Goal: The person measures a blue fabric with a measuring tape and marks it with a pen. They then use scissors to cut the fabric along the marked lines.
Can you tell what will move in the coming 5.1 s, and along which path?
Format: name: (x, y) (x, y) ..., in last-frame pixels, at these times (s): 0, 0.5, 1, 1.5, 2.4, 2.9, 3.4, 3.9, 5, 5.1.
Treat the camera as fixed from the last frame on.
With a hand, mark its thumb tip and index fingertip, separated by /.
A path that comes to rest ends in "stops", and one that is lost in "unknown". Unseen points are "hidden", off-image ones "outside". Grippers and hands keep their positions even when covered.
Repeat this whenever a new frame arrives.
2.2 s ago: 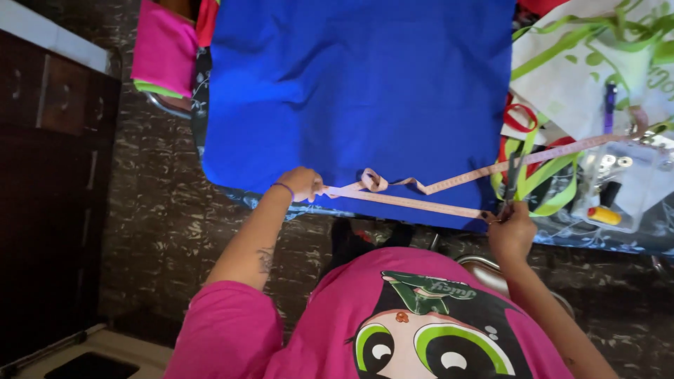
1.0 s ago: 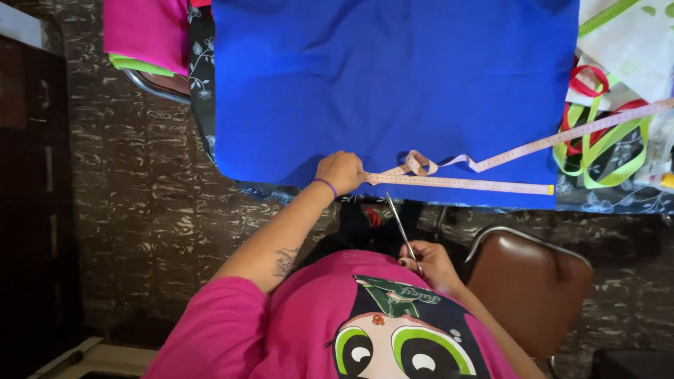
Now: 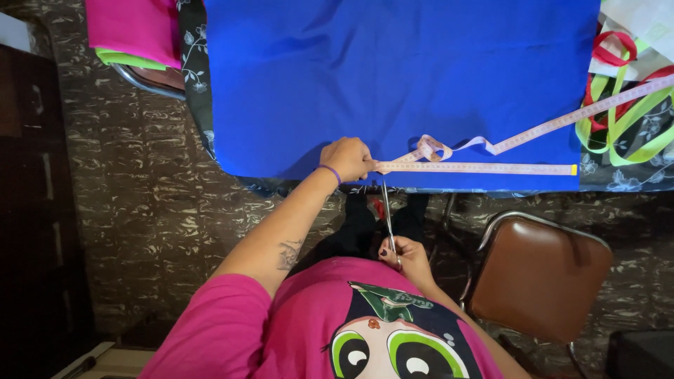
metal scissors: (390, 227) (385, 222) (444, 246) outside (412, 224) (400, 229) (395, 222) (393, 210) (387, 194) (386, 194)
pink measuring tape: (491, 149) (492, 149) (498, 149) (599, 104) (610, 94) stops
left hand: (376, 163)/(369, 176) (376, 163)/(368, 175) (420, 142)/(413, 143) (467, 191)/(482, 172) (353, 201)/(371, 186) (354, 193)/(373, 182) (356, 191)/(371, 181) (352, 186)/(374, 174) stops
right hand: (376, 250)/(380, 250) (370, 244)/(374, 245) (429, 256)/(430, 250) (667, 107)/(649, 68) (408, 250)/(410, 247) (391, 255)/(393, 250) (385, 248)/(387, 243) (382, 235)/(383, 232) (375, 216)/(377, 217) (375, 216)/(377, 217)

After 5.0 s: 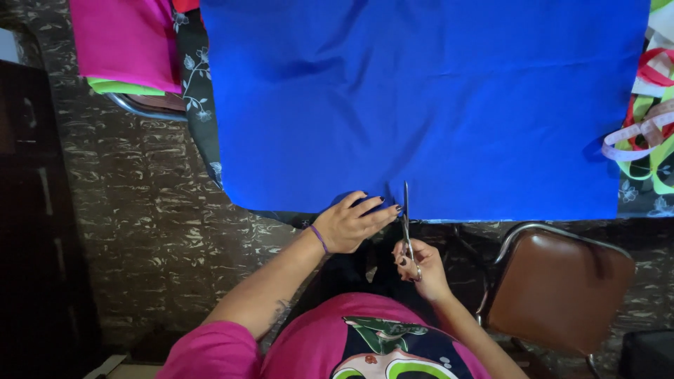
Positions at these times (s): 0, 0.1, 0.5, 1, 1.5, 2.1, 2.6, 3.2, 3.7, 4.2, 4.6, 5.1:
metal scissors: (406, 231) (406, 230) (408, 227) (406, 227) (406, 227) (406, 211) (405, 209) (405, 195) (405, 196) (406, 182) (405, 175) (409, 169)
left hand: (370, 223)/(397, 214) (371, 223)/(397, 214) (372, 223)/(398, 214) (372, 224)/(398, 215) (369, 225)/(397, 216) (365, 227)/(397, 217) (365, 228)/(395, 218) (358, 230)/(378, 223) stops
right hand: (395, 256)/(396, 254) (395, 256)/(396, 254) (394, 252)/(396, 252) (390, 252)/(395, 255) (390, 251)/(395, 253) (389, 234)/(393, 239) (389, 232)/(395, 237) (391, 215)/(395, 223) (386, 218)/(394, 224) (389, 200)/(394, 209) (388, 196)/(393, 203) (392, 190)/(397, 197)

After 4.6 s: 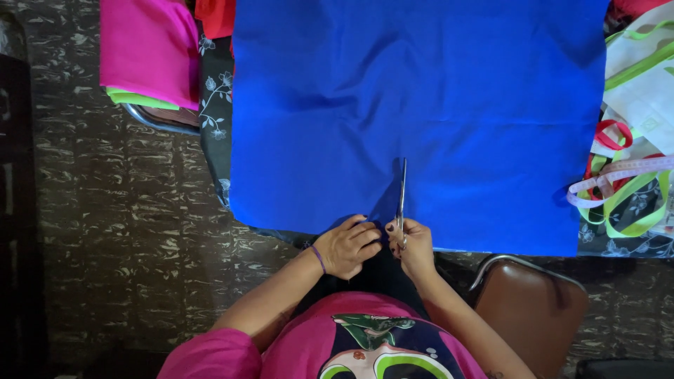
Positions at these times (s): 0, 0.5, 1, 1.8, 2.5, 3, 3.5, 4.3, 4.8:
metal scissors: (401, 204) (405, 199) (405, 190) (409, 172) (407, 168) (407, 155) (409, 148) (409, 142) (410, 126)
left hand: (359, 255)/(377, 247) (359, 254)/(380, 245) (358, 253)/(377, 246) (359, 253)/(381, 244) (362, 248)/(390, 241) (367, 245)/(387, 240) (373, 244)/(392, 237) (377, 240)/(392, 235) (377, 237)/(390, 234)
right hand: (386, 222)/(389, 229) (389, 217)/(393, 224) (391, 207)/(394, 214) (394, 188)/(397, 202) (389, 189)/(396, 198) (391, 175)/(395, 183) (394, 169)/(397, 178) (392, 162)/(403, 176) (396, 145)/(401, 158)

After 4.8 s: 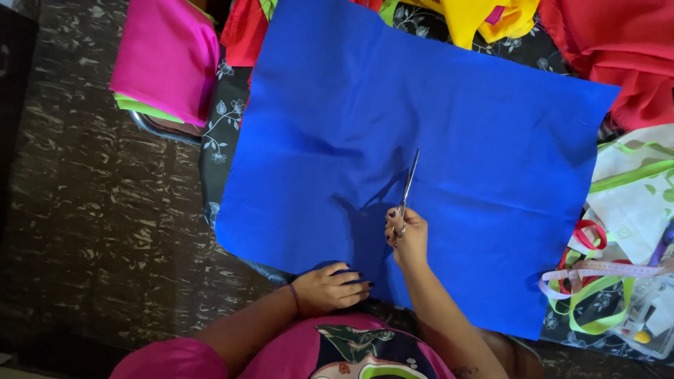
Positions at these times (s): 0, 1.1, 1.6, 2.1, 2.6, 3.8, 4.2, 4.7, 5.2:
metal scissors: (406, 193) (412, 173) (415, 160) (413, 159) (418, 142) (423, 120) (422, 117) (429, 97) (427, 94)
right hand: (389, 208)/(392, 220) (397, 185)/(399, 200) (402, 174)/(404, 190) (396, 174)/(404, 188) (404, 154)/(411, 173) (409, 129)/(413, 148) (405, 129)/(413, 146) (414, 108)/(416, 126) (412, 105)/(419, 123)

